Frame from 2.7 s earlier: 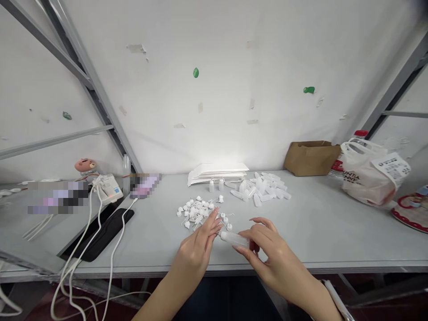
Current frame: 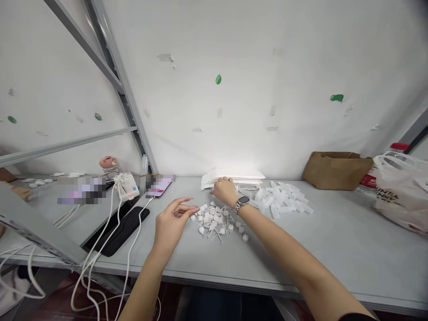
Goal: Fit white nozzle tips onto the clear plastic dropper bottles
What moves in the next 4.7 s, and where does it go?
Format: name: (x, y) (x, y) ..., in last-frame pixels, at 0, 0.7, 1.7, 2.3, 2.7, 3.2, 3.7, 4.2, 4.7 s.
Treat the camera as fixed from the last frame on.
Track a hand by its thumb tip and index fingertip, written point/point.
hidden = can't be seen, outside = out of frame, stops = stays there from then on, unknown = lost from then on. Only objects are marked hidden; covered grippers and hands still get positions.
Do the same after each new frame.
clear plastic dropper bottle: hidden (262, 193) (233, 227) (211, 213) (212, 212) (233, 230) (250, 257) (240, 241) (243, 245)
small white nozzle tip: hidden hidden hidden hidden (248, 221) (247, 234) (250, 240) (259, 226) (253, 238)
left hand: (195, 207)/(192, 200) (209, 214)/(208, 206) (237, 235)/(237, 226) (218, 215)/(215, 210) (221, 217)/(218, 212) (238, 232)/(243, 227) (256, 267)/(260, 257) (247, 246)/(247, 238) (251, 252)/(254, 244)
right hand: (211, 189)/(213, 183) (263, 190)/(262, 191) (234, 223)/(232, 225) (248, 232)/(245, 233) (250, 218)/(250, 223) (249, 240)/(251, 248) (255, 238)/(251, 240) (264, 229)/(261, 232) (257, 238)/(257, 232)

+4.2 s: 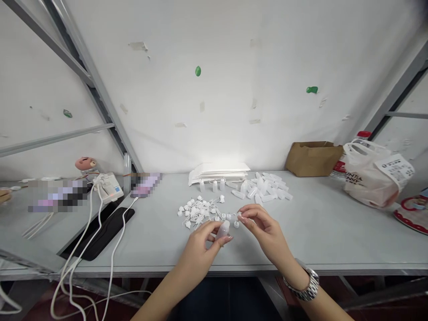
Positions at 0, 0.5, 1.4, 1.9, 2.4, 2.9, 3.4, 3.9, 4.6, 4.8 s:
clear plastic dropper bottle: (223, 231) (225, 234) (230, 238) (231, 237) (213, 221) (211, 221) (226, 234) (228, 239) stops
white needle cap with tether: (236, 224) (236, 224) (236, 224) (236, 224) (236, 224) (234, 224) (237, 229) (236, 235) (236, 235) (236, 238)
small white nozzle tip: (239, 215) (233, 226) (234, 231) (236, 228) (217, 212) hidden hidden hidden hidden hidden
left hand: (229, 235)/(229, 228) (232, 240)/(235, 232) (233, 243)/(238, 246) (234, 239)/(239, 245) (218, 220)/(220, 221) (218, 223)/(217, 214) (232, 240)/(234, 235) (231, 242)/(237, 241) (228, 245)/(234, 232) (224, 244)/(234, 233)
right hand: (243, 217)/(242, 220) (236, 226)/(237, 221) (234, 234)/(233, 232) (239, 230)/(229, 227) (239, 214)/(237, 210) (235, 219)/(233, 226) (241, 223)/(239, 225) (242, 230)/(240, 231) (241, 240)/(235, 233) (246, 241)/(235, 238)

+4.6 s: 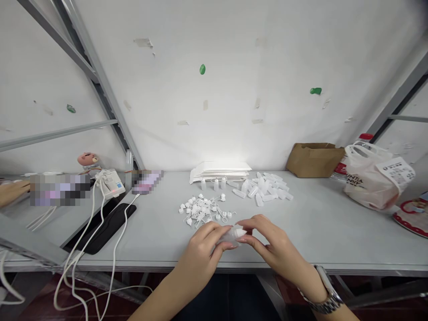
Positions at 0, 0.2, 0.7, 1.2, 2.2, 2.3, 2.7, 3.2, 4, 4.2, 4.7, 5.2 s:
clear plastic dropper bottle: (230, 236) (230, 237) (232, 235) (231, 237) (220, 219) (222, 221) (222, 224) (223, 231) (227, 231) stops
white needle cap with tether: (239, 232) (239, 235) (239, 234) (239, 235) (224, 210) (226, 213) (229, 215) (234, 223) stops
left hand: (229, 242)/(235, 229) (226, 241)/(236, 231) (223, 239)/(236, 224) (225, 239)/(235, 226) (225, 220)/(226, 221) (228, 222)/(229, 223) (231, 228)/(226, 222) (230, 236)/(230, 224) stops
right hand: (243, 237)/(236, 230) (247, 238)/(237, 235) (244, 229)/(243, 240) (245, 236)/(237, 238) (234, 247)/(226, 237) (238, 243)/(229, 239) (249, 235)/(246, 236) (256, 224)/(250, 229) (255, 216)/(250, 216) (252, 216)/(246, 218) (249, 218)/(242, 219) (249, 219)/(243, 219)

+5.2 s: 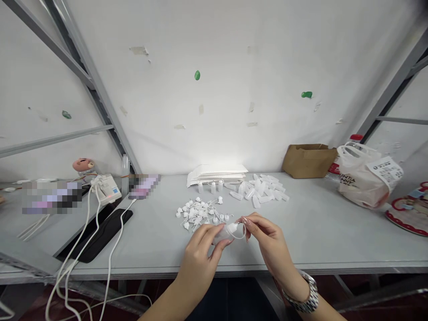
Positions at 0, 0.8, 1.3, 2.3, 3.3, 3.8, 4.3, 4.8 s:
clear plastic dropper bottle: (224, 232) (223, 233) (225, 236) (224, 233) (227, 187) stops
clear plastic dropper bottle: (236, 195) (236, 195) (236, 195) (236, 195) (236, 195) (236, 202) (234, 223) (230, 231)
white needle cap with tether: (233, 227) (232, 227) (234, 230) (233, 227) (227, 182) stops
left hand: (225, 238)/(227, 227) (224, 238)/(227, 227) (227, 239)/(230, 229) (230, 237)/(230, 226) (193, 221)/(196, 217) (200, 227)/(202, 223) (195, 227)/(200, 225) (193, 228)/(197, 225)
right hand: (245, 220)/(238, 222) (250, 216)/(243, 220) (244, 222)/(246, 231) (243, 220)/(241, 226) (238, 187)/(238, 190) (244, 205)/(245, 208) (239, 224)/(235, 224) (238, 232)/(231, 233)

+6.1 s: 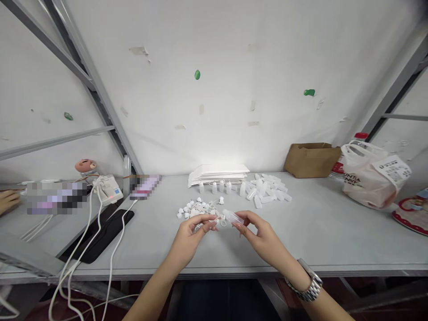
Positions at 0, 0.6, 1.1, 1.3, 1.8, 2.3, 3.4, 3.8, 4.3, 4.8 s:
clear plastic dropper bottle: (232, 218) (231, 222) (227, 228) (227, 232) (228, 233) (229, 236) (249, 208) (247, 209) (244, 208) (232, 217)
white needle cap with tether: (207, 225) (207, 225) (207, 225) (207, 225) (207, 225) (207, 225) (207, 225) (207, 225) (204, 217) (201, 215)
small white nozzle tip: (218, 218) (217, 220) (217, 222) (217, 224) (217, 228) (219, 231) (242, 198) (240, 200) (237, 199) (224, 213)
left hand: (213, 220)/(217, 218) (212, 219)/(216, 218) (213, 220)/(216, 217) (214, 221)/(218, 220) (214, 228)/(221, 222) (218, 234)/(221, 228) (212, 225)/(211, 217) (208, 226)/(210, 224) (205, 217)/(206, 215) (200, 217)/(203, 214)
right hand: (236, 222)/(233, 217) (233, 226)/(231, 221) (230, 233)/(226, 228) (233, 235)/(225, 240) (231, 235)/(223, 239) (229, 239)/(223, 242) (255, 210)/(244, 215) (253, 212)/(246, 220) (250, 209)/(241, 215) (236, 220)/(231, 223)

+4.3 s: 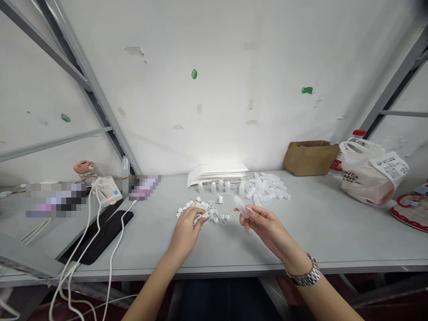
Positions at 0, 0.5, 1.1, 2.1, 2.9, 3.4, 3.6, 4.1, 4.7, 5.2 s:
clear plastic dropper bottle: (241, 207) (230, 217) (226, 236) (228, 229) (223, 235) (221, 232) (221, 232) (223, 233) (225, 233) (222, 237)
white needle cap with tether: (203, 217) (200, 215) (214, 235) (214, 225) (212, 225) (210, 222) (211, 222) (213, 223) stops
small white nozzle tip: (235, 198) (223, 212) hidden hidden hidden hidden hidden hidden hidden hidden
left hand: (204, 216)/(205, 215) (199, 217)/(202, 213) (211, 236)/(220, 231) (214, 226)/(215, 222) (213, 222)/(214, 220) (211, 221)/(210, 220) (211, 221)/(210, 220) (213, 220)/(215, 221) (214, 226)/(213, 213) (217, 228)/(216, 216)
right hand: (248, 208)/(239, 214) (234, 219)/(230, 222) (229, 238)/(225, 243) (229, 231)/(226, 229) (228, 230)/(220, 246) (225, 233)/(224, 243) (225, 229)/(220, 245) (223, 246)/(222, 239) (224, 238)/(222, 239) (227, 233)/(224, 253)

